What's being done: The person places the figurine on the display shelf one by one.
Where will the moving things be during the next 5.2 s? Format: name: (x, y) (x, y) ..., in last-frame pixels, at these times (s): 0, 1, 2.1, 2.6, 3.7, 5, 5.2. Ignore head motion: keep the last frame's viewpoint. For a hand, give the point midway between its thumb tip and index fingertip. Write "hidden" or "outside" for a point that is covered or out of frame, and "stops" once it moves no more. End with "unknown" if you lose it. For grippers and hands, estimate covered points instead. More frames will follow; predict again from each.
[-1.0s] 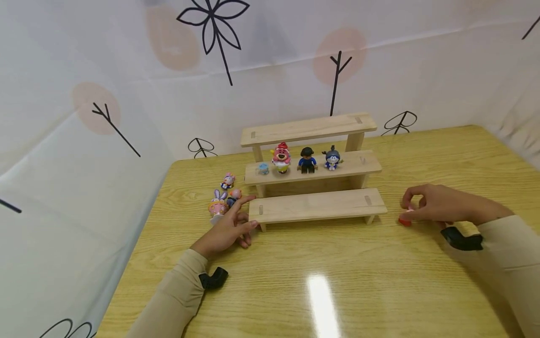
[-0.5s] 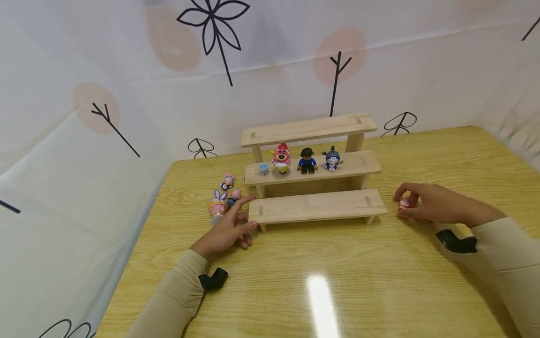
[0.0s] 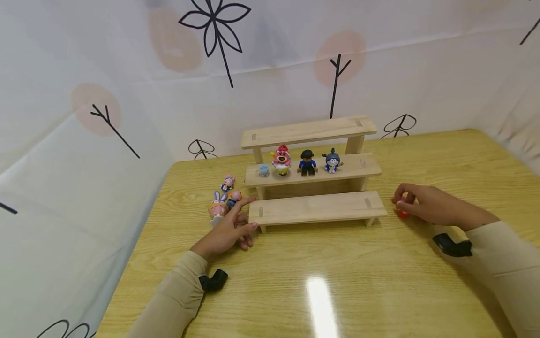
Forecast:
pink piglet figurine in red: (402, 211) (399, 199) (384, 155) (366, 153) (358, 157) stops
right hand: (402, 205) (400, 199) (389, 153) (372, 152) (362, 156) (380, 201) (379, 202)

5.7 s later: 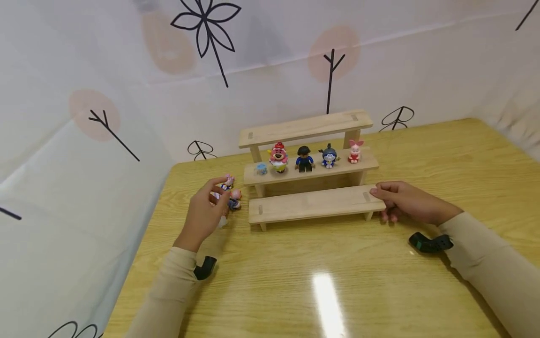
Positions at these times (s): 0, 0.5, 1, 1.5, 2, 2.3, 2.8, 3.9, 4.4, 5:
purple rabbit figurine in a cup: (218, 208) (218, 208) (220, 205) (218, 200) (213, 184) (216, 180) (227, 182) (290, 178) (329, 178) (359, 182)
left hand: (238, 185) (226, 189) (230, 197) (228, 194) (221, 176) (220, 171) (228, 176) (298, 175) (339, 175) (376, 184)

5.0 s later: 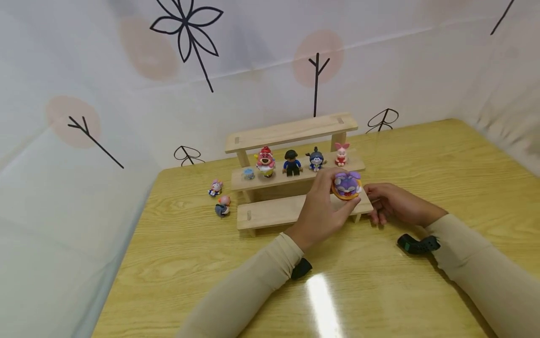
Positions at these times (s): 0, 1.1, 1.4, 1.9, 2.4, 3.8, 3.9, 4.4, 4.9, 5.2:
purple rabbit figurine in a cup: (346, 185) (355, 191) stops
left hand: (363, 187) (369, 190) (365, 192) (367, 189) (364, 180) (236, 145) (230, 145) (230, 157) (244, 174) (248, 182)

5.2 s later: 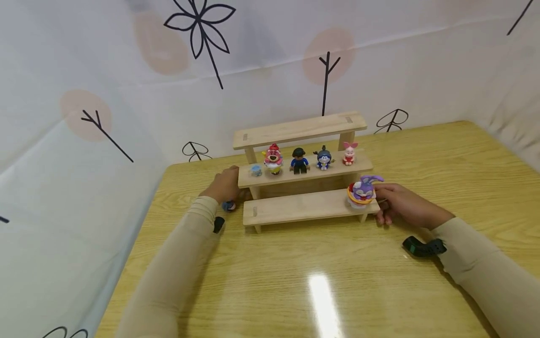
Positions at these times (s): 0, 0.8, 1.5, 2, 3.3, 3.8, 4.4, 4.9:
cat figurine with teal hat: hidden hidden (234, 185) (232, 179) (246, 167) (293, 189) (314, 199) (329, 197)
left hand: (254, 179) (252, 180) (247, 185) (242, 179) (255, 164) (307, 188) (330, 199) (345, 197)

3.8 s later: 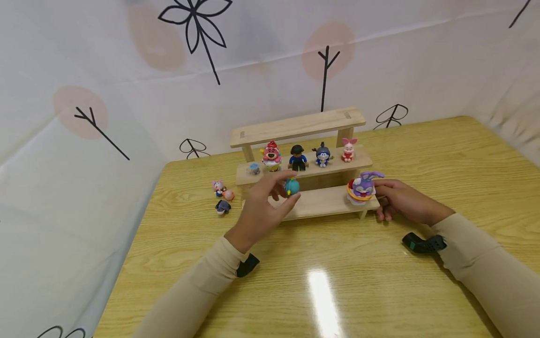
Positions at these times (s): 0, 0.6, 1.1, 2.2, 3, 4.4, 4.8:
cat figurine with teal hat: (292, 187) (313, 197) (328, 194) stops
left hand: (306, 186) (329, 196) (344, 195) (343, 194) (334, 197) (261, 176) (235, 163)

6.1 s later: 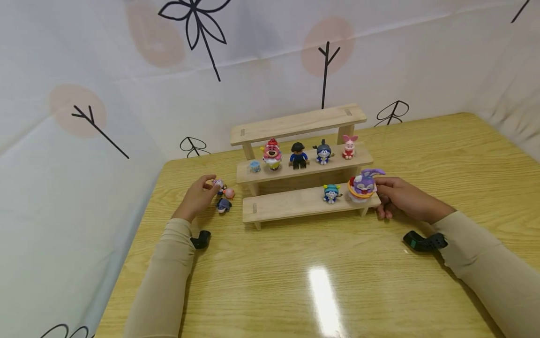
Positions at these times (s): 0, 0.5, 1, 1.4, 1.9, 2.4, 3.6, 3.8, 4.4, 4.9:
cat figurine with pink hat: (219, 186) (219, 186) (217, 187) (215, 187) (213, 183) (210, 168) (276, 182) (290, 188) (308, 195) (309, 195)
left hand: (224, 180) (226, 183) (228, 185) (227, 185) (223, 183) (221, 166) (289, 181) (303, 188) (319, 194) (321, 193)

